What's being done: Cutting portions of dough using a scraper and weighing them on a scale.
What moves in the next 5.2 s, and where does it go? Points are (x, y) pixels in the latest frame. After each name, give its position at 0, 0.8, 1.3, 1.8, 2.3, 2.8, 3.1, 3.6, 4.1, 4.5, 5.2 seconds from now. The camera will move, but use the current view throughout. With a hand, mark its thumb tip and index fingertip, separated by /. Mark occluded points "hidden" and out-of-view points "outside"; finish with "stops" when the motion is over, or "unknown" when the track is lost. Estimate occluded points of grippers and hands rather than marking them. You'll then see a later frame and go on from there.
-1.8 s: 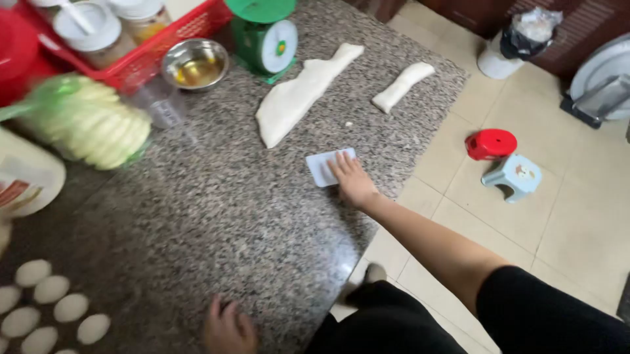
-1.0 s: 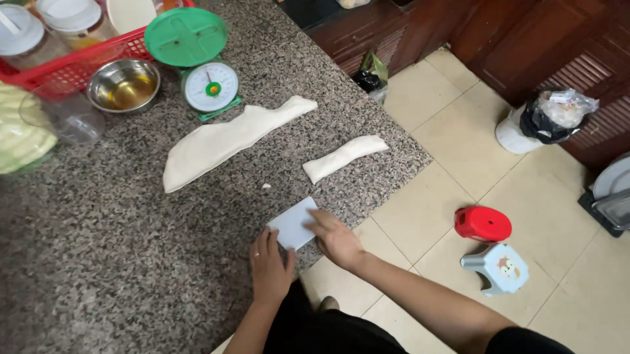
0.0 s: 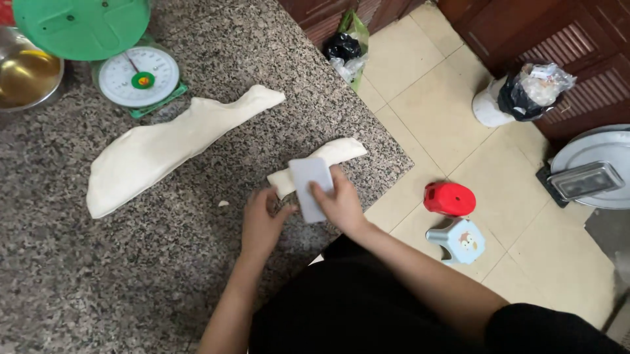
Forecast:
white plastic dough scraper: (312, 188) (291, 177) (288, 168) (287, 166) (287, 168) (286, 168) (287, 170) (292, 185) (343, 171) (338, 156) (308, 164)
square dough portion: hidden hidden (134, 50) (100, 33) (102, 36) (136, 67) (190, 213) outside outside stops
left hand: (292, 202)/(275, 191) (296, 203)/(287, 175) (165, 74)/(96, 12) (120, 58)/outside (122, 57)/outside (165, 91)/(127, 45) (210, 220)/(179, 199) outside (273, 215)/(268, 194) (302, 186)/(291, 155) (309, 185)/(294, 162)
right hand: (305, 186)/(316, 182) (297, 187)/(294, 170) (296, 180)/(296, 165) (295, 177)/(298, 161) (296, 178)/(299, 161) (291, 181)/(295, 165) (292, 183)/(296, 168) (293, 184)/(300, 167) (355, 181)/(351, 174) (351, 194)/(340, 171) (315, 178)/(317, 164)

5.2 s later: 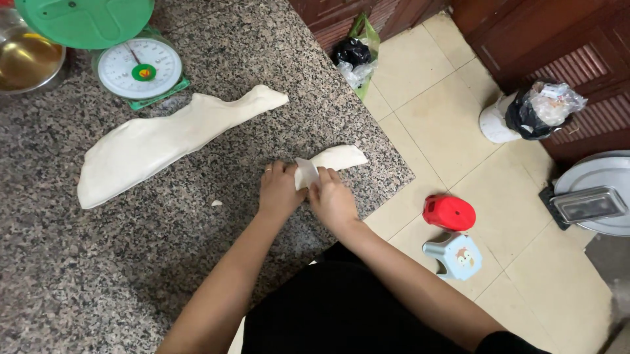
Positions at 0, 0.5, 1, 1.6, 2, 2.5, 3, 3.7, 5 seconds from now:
white plastic dough scraper: (307, 173) (301, 165) (296, 161) (291, 161) (291, 161) (290, 159) (310, 171) (314, 167) (302, 158)
square dough portion: hidden hidden (244, 138) (115, 35) (114, 38) stops
left hand: (308, 193)/(294, 169) (305, 195)/(294, 170) (246, 150)/(228, 123) (121, 54)/outside (121, 57)/outside (220, 205)/(219, 199) (258, 190)/(262, 187) (303, 165)/(301, 162) (79, 35)/outside
right hand: (313, 188)/(317, 173) (307, 176)/(307, 162) (300, 174)/(303, 157) (299, 173)/(302, 151) (300, 174)/(303, 153) (297, 173)/(299, 155) (310, 176)/(320, 161) (311, 170)/(325, 154) (307, 169)/(315, 151)

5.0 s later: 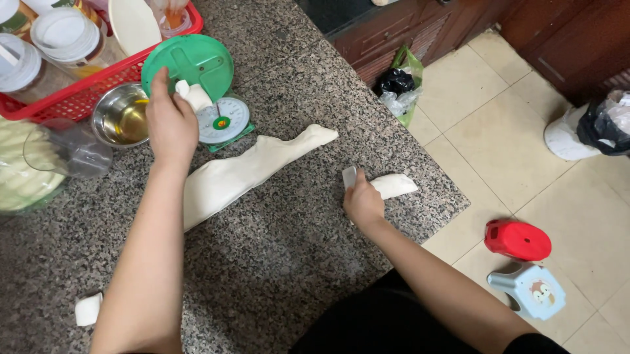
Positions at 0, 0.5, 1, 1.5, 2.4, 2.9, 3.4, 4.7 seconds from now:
white plastic dough scraper: (349, 180) (350, 177) (350, 178) (349, 192) (358, 220) (393, 198) (389, 182) (362, 178)
square dough portion: (197, 97) (197, 97) (206, 95) (197, 251) (128, 266) (126, 277) stops
left hand: (176, 98)/(162, 71) (156, 78)/(168, 73) (223, 111)/(204, 94) (180, 247)/(175, 254) (137, 275)/(127, 260) (158, 267)/(114, 268) (380, 209)/(366, 174) (202, 96)/(163, 46)
right hand: (355, 190)/(361, 172) (351, 187)/(361, 171) (350, 187)/(360, 172) (348, 193)/(362, 174) (353, 222)/(363, 208) (393, 197)/(406, 178) (390, 187)/(396, 170) (372, 194)/(366, 177)

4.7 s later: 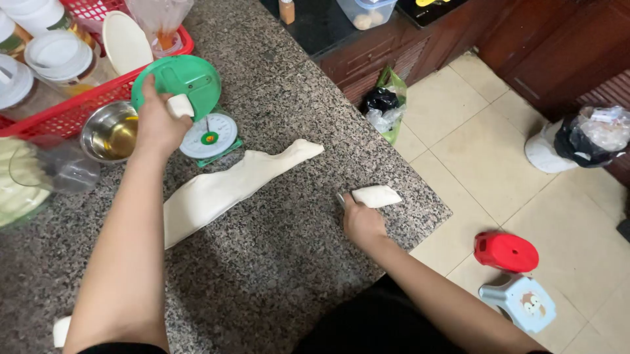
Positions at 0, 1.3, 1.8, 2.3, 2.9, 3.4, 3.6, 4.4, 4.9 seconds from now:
white plastic dough scraper: (342, 200) (341, 205) (325, 214) (314, 204) (311, 205) (315, 207) (314, 207) (313, 206) (316, 212)
rounded dough portion: (180, 106) (318, 225) (323, 228) (289, 199) (183, 113) (189, 113) (188, 113) (186, 115) (301, 225)
left hand: (187, 122)/(151, 76) (326, 235)/(314, 218) (326, 237)/(315, 221) (295, 210)/(281, 187) (187, 118)/(156, 90) (194, 120)/(168, 95) (195, 120)/(169, 96) (196, 130)/(167, 97) (305, 231)/(290, 219)
right hand: (351, 216)/(347, 199) (345, 215)/(348, 198) (330, 225)/(328, 208) (324, 215)/(320, 197) (317, 218)/(317, 199) (319, 218)/(321, 198) (318, 219)/(321, 198) (319, 216)/(321, 197) (315, 215)/(322, 196)

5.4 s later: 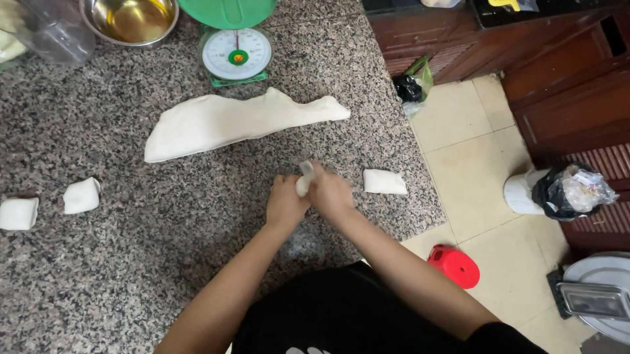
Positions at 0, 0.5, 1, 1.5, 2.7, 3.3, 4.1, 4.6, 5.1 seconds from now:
white plastic dough scraper: (307, 171) (310, 169) (312, 167) (313, 169) (359, 194) (430, 184) (432, 168) (362, 180) (306, 170)
shorter length of dough: (384, 182) (384, 182) (384, 182) (384, 182) (384, 182) (384, 182) (397, 169) (314, 178) (310, 177)
rounded dough portion: (302, 186) (225, 11) (223, 8) (227, 11) (30, 248) stops
small dough trimmings: hidden hidden hidden hidden (324, 178) (348, 160) hidden hidden hidden
left hand: (311, 194)/(297, 183) (227, 27)/outside (221, 19)/outside (229, 26)/outside (258, 235)/(259, 222) (345, 166)/(344, 157) (392, 172)/(367, 161) (304, 184)/(290, 178) (300, 185)/(289, 174)
right hand: (311, 181)/(312, 162) (318, 182)/(320, 159) (321, 179)/(325, 156) (322, 180)/(325, 158) (354, 192)/(368, 177) (429, 181)/(443, 172) (429, 165)/(439, 158) (356, 178)/(366, 167) (310, 180)/(314, 165)

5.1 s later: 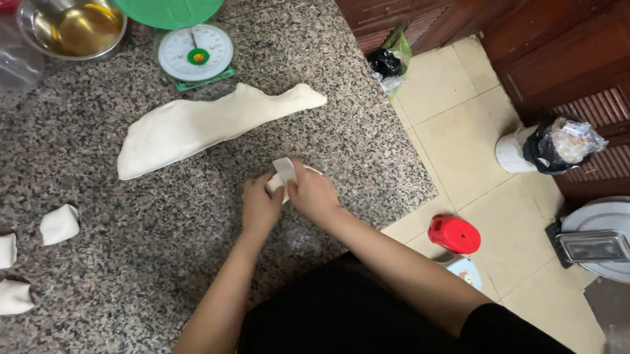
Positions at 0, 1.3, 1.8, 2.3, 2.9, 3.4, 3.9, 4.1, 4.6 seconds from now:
white plastic dough scraper: (285, 172) (282, 169) (281, 167) (332, 170) (313, 146) (358, 168) (351, 171) stops
shorter length of dough: (289, 180) (310, 170) (310, 170) (306, 168) (309, 172) (299, 173) stops
left hand: (282, 189)/(270, 177) (166, 0)/outside outside (308, 185)/(303, 157) (311, 182)/(303, 161) (322, 125)/(315, 104) (183, 18)/outside (191, 24)/outside (177, 5)/outside
right hand: (290, 183)/(293, 166) (292, 182)/(291, 164) (291, 180)/(291, 161) (331, 170)/(343, 157) (312, 155)/(317, 140) (358, 169)/(369, 156) (351, 172)/(359, 159) stops

